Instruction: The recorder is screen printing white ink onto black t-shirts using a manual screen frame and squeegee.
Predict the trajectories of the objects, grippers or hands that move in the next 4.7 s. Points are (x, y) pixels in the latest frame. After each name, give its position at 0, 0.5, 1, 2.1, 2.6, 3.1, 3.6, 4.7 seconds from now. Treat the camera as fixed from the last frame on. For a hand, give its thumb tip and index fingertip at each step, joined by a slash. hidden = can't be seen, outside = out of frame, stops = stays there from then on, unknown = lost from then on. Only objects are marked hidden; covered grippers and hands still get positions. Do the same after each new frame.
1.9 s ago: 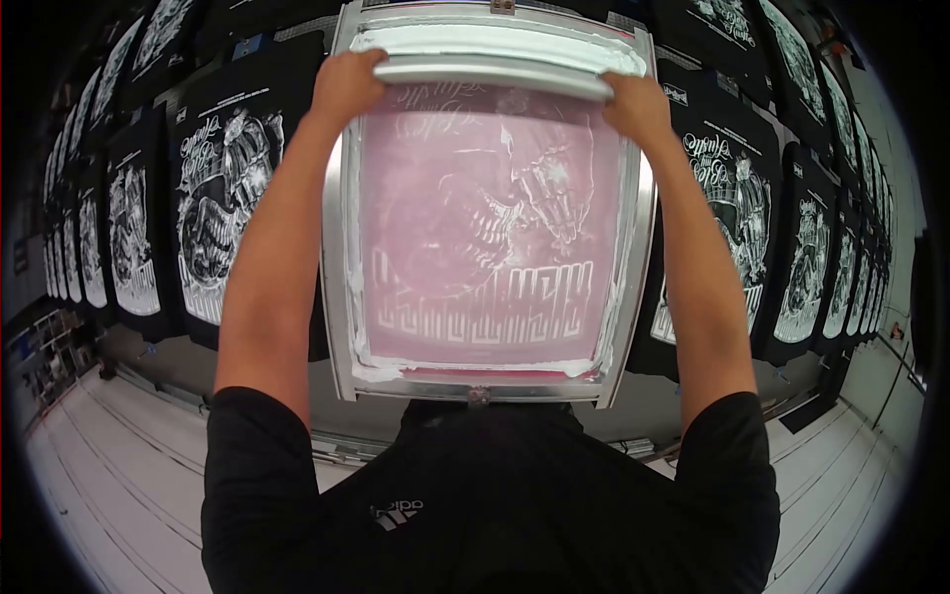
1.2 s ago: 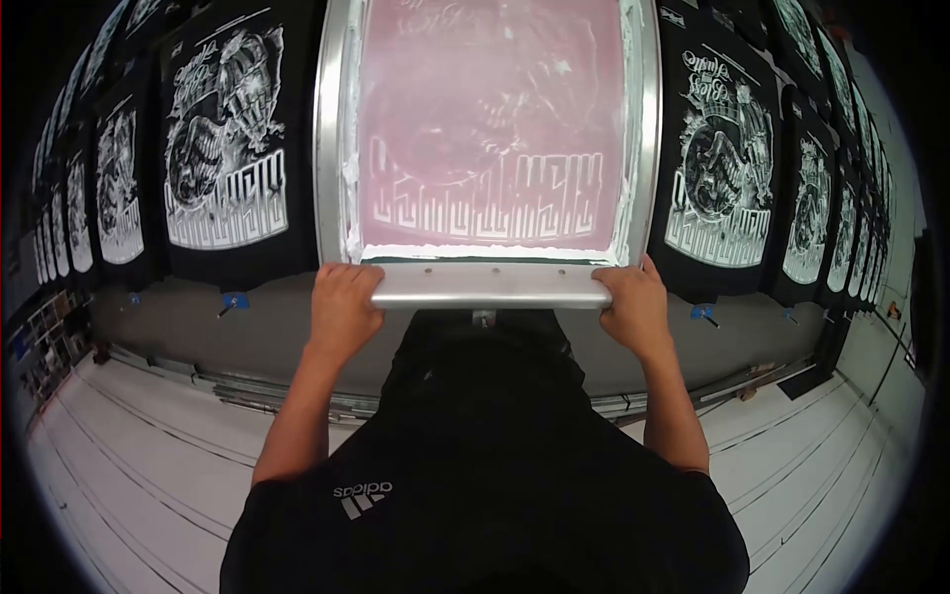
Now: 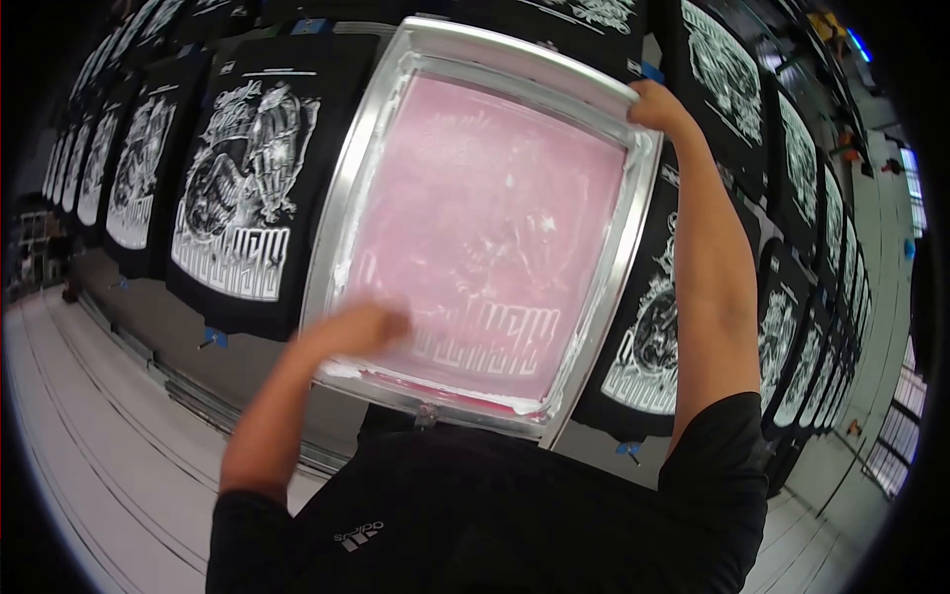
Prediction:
aluminum-handled squeegee: (527, 64) (511, 81) (438, 404) (534, 403) (652, 403) (651, 387) (636, 419) (671, 408)
aluminum screen printing frame with pink mesh: (484, 232) (481, 242) (486, 231) (565, 278) (675, 319) stops
left hand: (402, 334)/(402, 329) (442, 438)/(425, 439) (442, 422)/(427, 429) (350, 352)/(357, 334) (546, 386)/(539, 369) (552, 368)/(544, 351) (612, 429)/(621, 405) (601, 411)/(616, 395)
right hand: (633, 115)/(626, 96) (596, 115)/(580, 99) (494, 428)/(481, 413) (625, 435)/(633, 423) (712, 428)/(718, 414) (710, 412)/(714, 399) (699, 439)/(702, 427) (715, 421)/(716, 407)

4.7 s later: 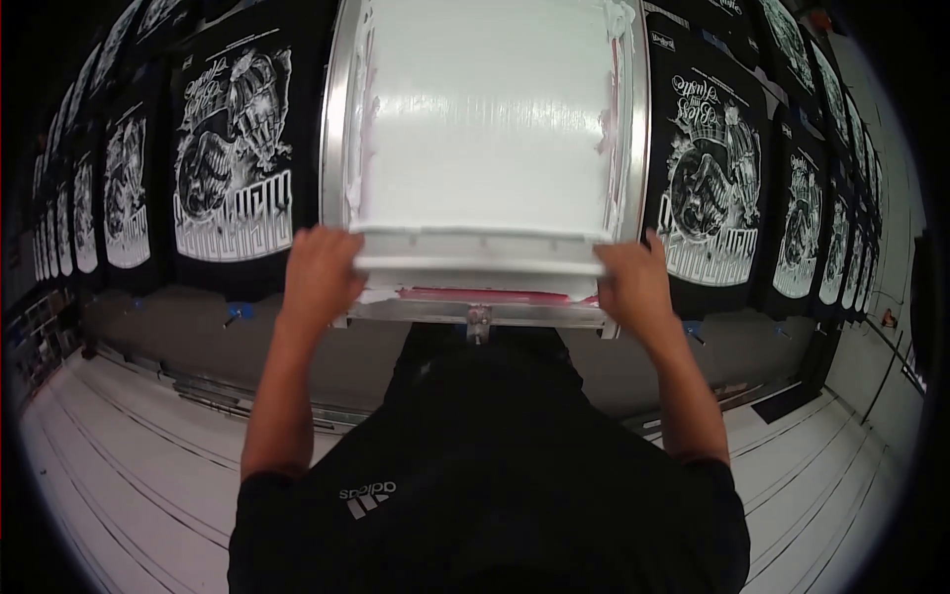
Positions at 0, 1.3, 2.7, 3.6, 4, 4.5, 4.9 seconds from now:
aluminum-handled squeegee: (479, 254) (492, 14) (493, 30) (491, 111) outside outside (476, 65)
left hand: (354, 271)/(358, 244) (385, 27)/(377, 15) (382, 42)/(377, 26) (376, 132)/(385, 112) outside (476, 359)/(468, 370) (488, 343)/(480, 357)
right hand: (612, 275)/(601, 251) (612, 39)/(595, 23) (620, 54)/(606, 37) (605, 158)/(596, 132) (614, 2)/outside outside (564, 78)/(540, 59)

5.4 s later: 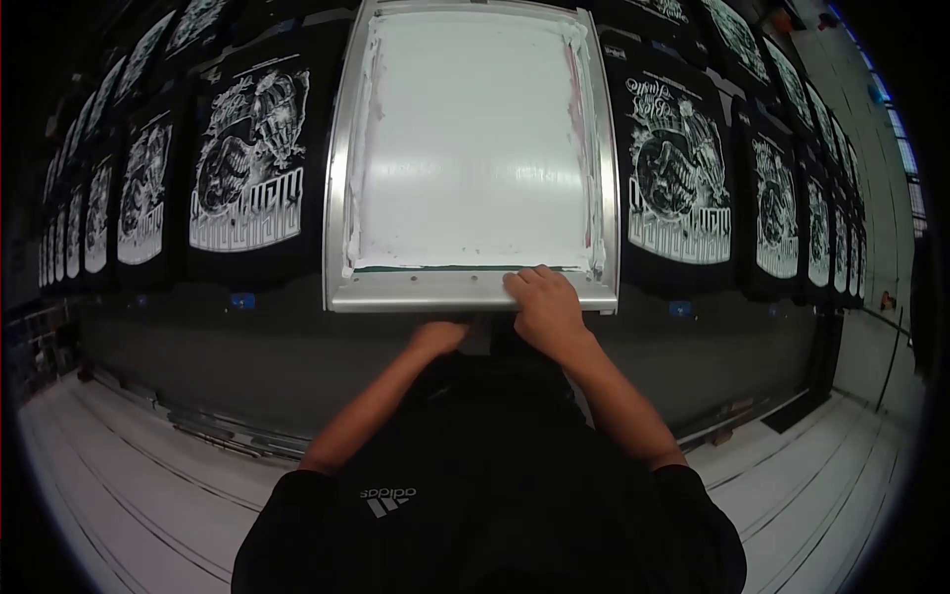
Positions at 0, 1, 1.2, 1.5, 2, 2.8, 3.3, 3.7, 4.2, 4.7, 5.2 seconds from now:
aluminum-handled squeegee: (472, 290) (572, 250) (650, 262) (676, 257) (669, 243) (690, 270) (698, 152) (669, 115) (680, 76) (709, 173) (726, 196)
aluminum screen printing frame with pink mesh: (473, 141) (551, 143) (639, 162) (664, 173) (659, 172) stops
left hand: (473, 320)/(465, 315) (398, 259)/(399, 252) (508, 247)/(496, 241) (555, 245)/(545, 241) (560, 221)/(544, 219) (652, 280)/(649, 257) (640, 135)/(642, 114) (608, 108)/(617, 90) (631, 61)/(630, 53) (671, 112)/(682, 109) (708, 124)/(717, 129)
right hand: (526, 303)/(515, 290) (678, 256)/(678, 240) (727, 279)/(727, 268) (742, 275)/(741, 261) (734, 262)/(733, 250) (736, 285)/(738, 273) (746, 184)/(741, 172) (717, 139)/(715, 128) (726, 99)/(719, 89) (733, 253)/(735, 243) (725, 271)/(731, 271)

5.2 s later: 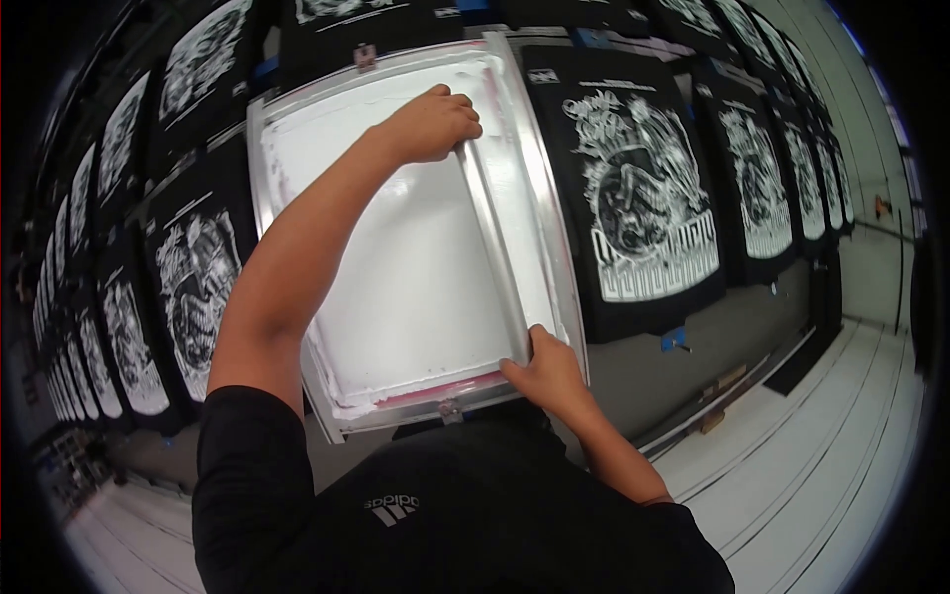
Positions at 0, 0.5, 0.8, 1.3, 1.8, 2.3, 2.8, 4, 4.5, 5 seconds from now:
aluminum-handled squeegee: (493, 242) (363, 115) (378, 159) (367, 164) (337, 323) (387, 163) (399, 222) (388, 175) (401, 260) (451, 408)
left hand: (443, 137)/(464, 134) (278, 162)/(274, 150) (286, 199)/(284, 178) (279, 216)/(280, 208) (351, 424)/(339, 423) (299, 232)/(293, 211) (310, 275)/(305, 250) (300, 215)/(299, 199) (306, 300)/(295, 282) (369, 437)/(366, 419)
right hand: (509, 361)/(533, 350) (472, 93)/(465, 88) (508, 144)/(489, 124) (494, 125)/(469, 114) (355, 190)/(346, 204) (518, 109)/(497, 100) (522, 207)/(507, 194) (497, 163)/(485, 146) (540, 236)/(517, 219) (559, 395)/(540, 373)

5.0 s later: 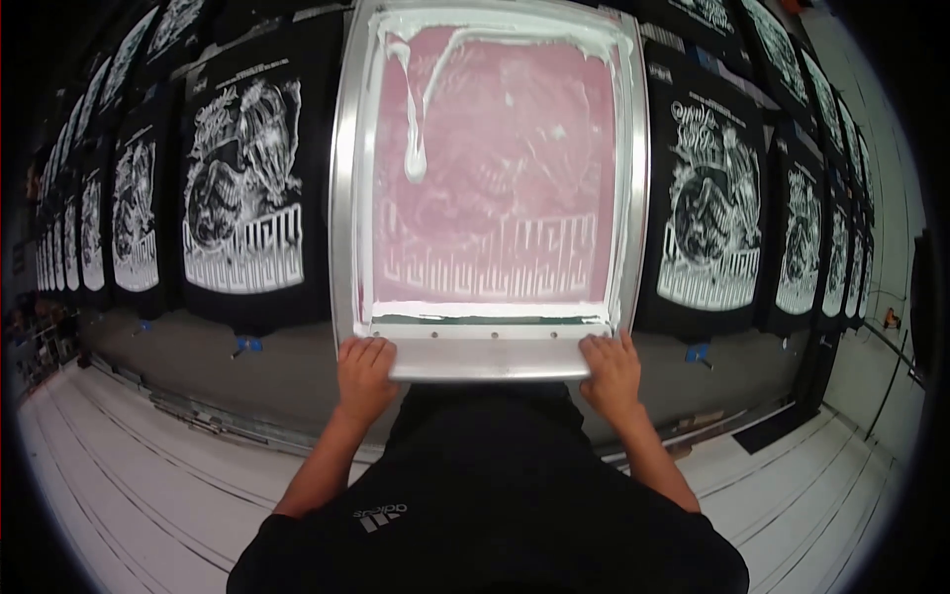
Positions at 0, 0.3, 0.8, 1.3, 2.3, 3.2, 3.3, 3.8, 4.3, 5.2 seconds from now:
aluminum-handled squeegee: (488, 352) (496, 141) (503, 79) (490, 341) outside (495, 147) (504, 230) (481, 337) (492, 271) (709, 300)
aluminum screen printing frame with pink mesh: (491, 166) (491, 166) (491, 166) (491, 166) (491, 166) (487, 161) (494, 164) (483, 153) (485, 154) (695, 203)
left hand: (386, 362)/(393, 340) (383, 154)/(391, 130) (392, 88)/(386, 70) (380, 364)/(387, 344) (404, 49)/(384, 10) (490, 371)/(481, 377) (495, 364)/(488, 370) (488, 363)/(474, 358) (329, 263)/(332, 257) (599, 287)/(580, 279)
right hand: (594, 368)/(585, 340) (606, 174)/(598, 152) (630, 112)/(616, 91) (599, 358)/(589, 334) (617, 14)/outside (559, 161)/(540, 143) (565, 238)/(546, 218) (562, 343)/(555, 318) (614, 292)/(615, 274) (770, 311)/(769, 296)

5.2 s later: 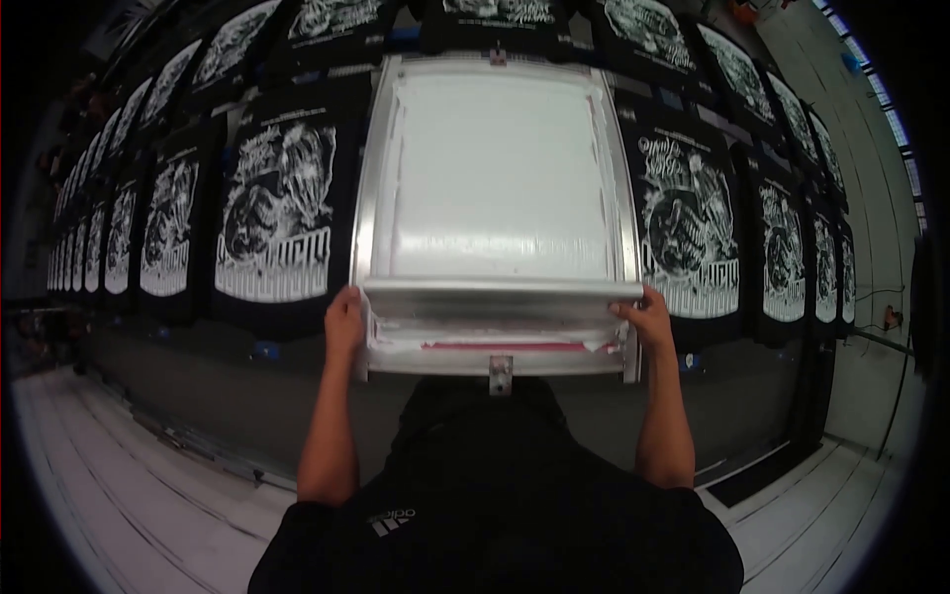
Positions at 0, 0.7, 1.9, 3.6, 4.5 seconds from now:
aluminum-handled squeegee: (502, 301) (497, 291) (497, 168) (500, 325) (501, 88)
left hand: (352, 290)/(352, 289) (357, 278)/(354, 274) (408, 183)/(410, 163) (387, 338)/(398, 316) (424, 93)/(424, 75)
right hand: (612, 307)/(615, 289) (602, 300)/(605, 285) (595, 188)/(584, 174) (606, 337)/(595, 317) (587, 106)/(576, 91)

